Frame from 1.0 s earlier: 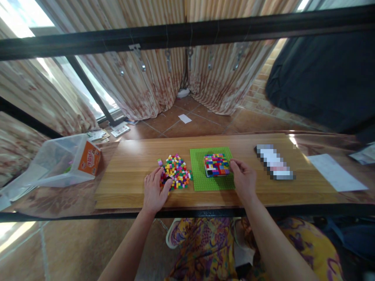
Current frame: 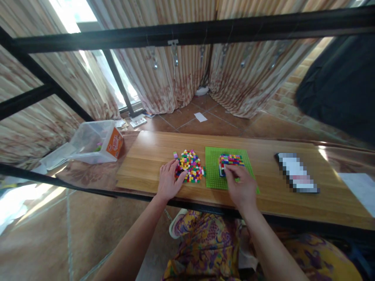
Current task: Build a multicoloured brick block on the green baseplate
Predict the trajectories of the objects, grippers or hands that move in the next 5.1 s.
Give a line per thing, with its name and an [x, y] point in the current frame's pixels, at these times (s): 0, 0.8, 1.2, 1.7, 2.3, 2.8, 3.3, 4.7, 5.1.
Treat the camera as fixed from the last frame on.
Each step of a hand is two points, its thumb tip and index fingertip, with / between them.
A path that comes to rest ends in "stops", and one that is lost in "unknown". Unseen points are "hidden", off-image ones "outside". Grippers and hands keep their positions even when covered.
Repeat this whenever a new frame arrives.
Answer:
small red brick: hidden hidden hidden hidden hidden hidden [199, 184] hidden [239, 166]
right hand: [227, 171]/[224, 169] [214, 175]/[210, 176] [243, 168]/[240, 168] [240, 167]/[241, 166] [239, 169]/[244, 166] [244, 170]/[248, 169] [202, 185]/[199, 182] [208, 184]/[206, 184] [241, 168]/[238, 168]

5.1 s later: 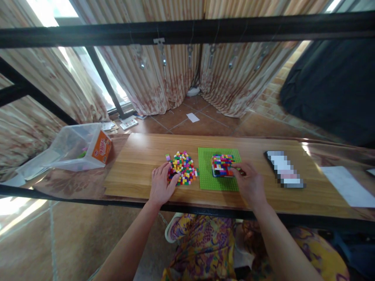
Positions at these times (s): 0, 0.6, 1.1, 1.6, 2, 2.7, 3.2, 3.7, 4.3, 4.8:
small blue brick: hidden hidden hidden hidden [197, 173] [222, 172] [226, 164] hidden hidden hidden
right hand: [233, 168]/[231, 168] [231, 167]/[232, 165] [231, 166]/[232, 165] [208, 176]/[204, 173] [199, 175]/[199, 176] [224, 174]/[219, 171] [231, 166]/[224, 166] [231, 166]/[226, 167] [231, 163]/[233, 166] [230, 164]/[232, 167]

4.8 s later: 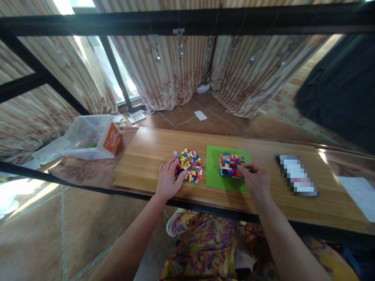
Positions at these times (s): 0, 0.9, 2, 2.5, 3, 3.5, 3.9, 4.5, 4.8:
right hand: [239, 165]/[240, 167] [208, 170]/[204, 172] [246, 170]/[245, 170] [247, 170]/[245, 172] [247, 170]/[244, 172] [247, 168]/[246, 170] [244, 170]/[242, 169] [194, 182]/[192, 181] [195, 179]/[194, 181]

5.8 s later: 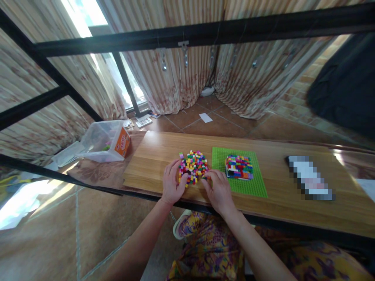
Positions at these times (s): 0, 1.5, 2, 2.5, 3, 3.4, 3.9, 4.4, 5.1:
small yellow brick: hidden [212, 187] [230, 184] [247, 180] hidden hidden hidden hidden hidden
small green brick: hidden hidden [215, 193] [212, 189] [211, 189] [212, 189] [212, 188] [212, 188] [208, 185]
left hand: [186, 174]/[183, 163] [212, 188]/[212, 190] [216, 196]/[214, 200] [211, 190]/[208, 195] [211, 190]/[209, 194] [211, 190]/[209, 194] [211, 190]/[210, 193] [211, 190]/[210, 193] [207, 187]/[208, 189]
right hand: [203, 180]/[203, 179] [213, 190]/[211, 187] [219, 194]/[216, 194] [250, 181]/[245, 182] [251, 171]/[247, 175] [250, 172]/[251, 170] [249, 170]/[251, 169] [250, 168]/[251, 169] [211, 189]/[209, 187]

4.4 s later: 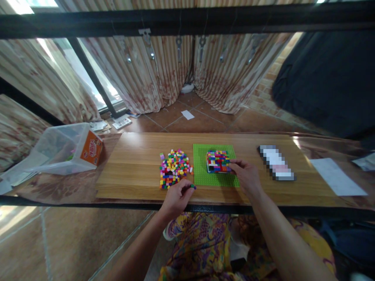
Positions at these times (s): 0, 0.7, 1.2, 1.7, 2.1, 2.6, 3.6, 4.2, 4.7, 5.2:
small green brick: [194, 187] [190, 184] [190, 186] [189, 185] [189, 185] [190, 185] [189, 186] [190, 186] [191, 186] [229, 166]
small pale brick: hidden hidden [193, 186] [221, 173] hidden hidden hidden hidden hidden hidden
right hand: [228, 162]/[229, 162] [193, 188]/[191, 186] [192, 187]/[192, 189] [223, 174]/[221, 174] [228, 166]/[224, 167] [228, 165]/[224, 166] [225, 162]/[227, 160] [207, 182]/[205, 179] [193, 187]/[191, 186] [228, 168]/[227, 168]

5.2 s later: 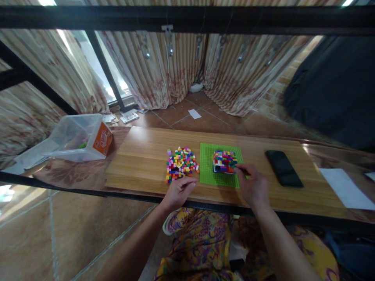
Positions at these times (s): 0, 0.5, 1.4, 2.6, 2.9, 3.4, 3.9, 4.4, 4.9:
right hand: [235, 168]/[233, 168] [231, 166]/[228, 166] [236, 171]/[228, 165] [204, 174]/[202, 175] [232, 166]/[229, 166] [231, 162]/[223, 158] [233, 164]/[225, 156] [236, 170]/[225, 162] [238, 172]/[226, 163]

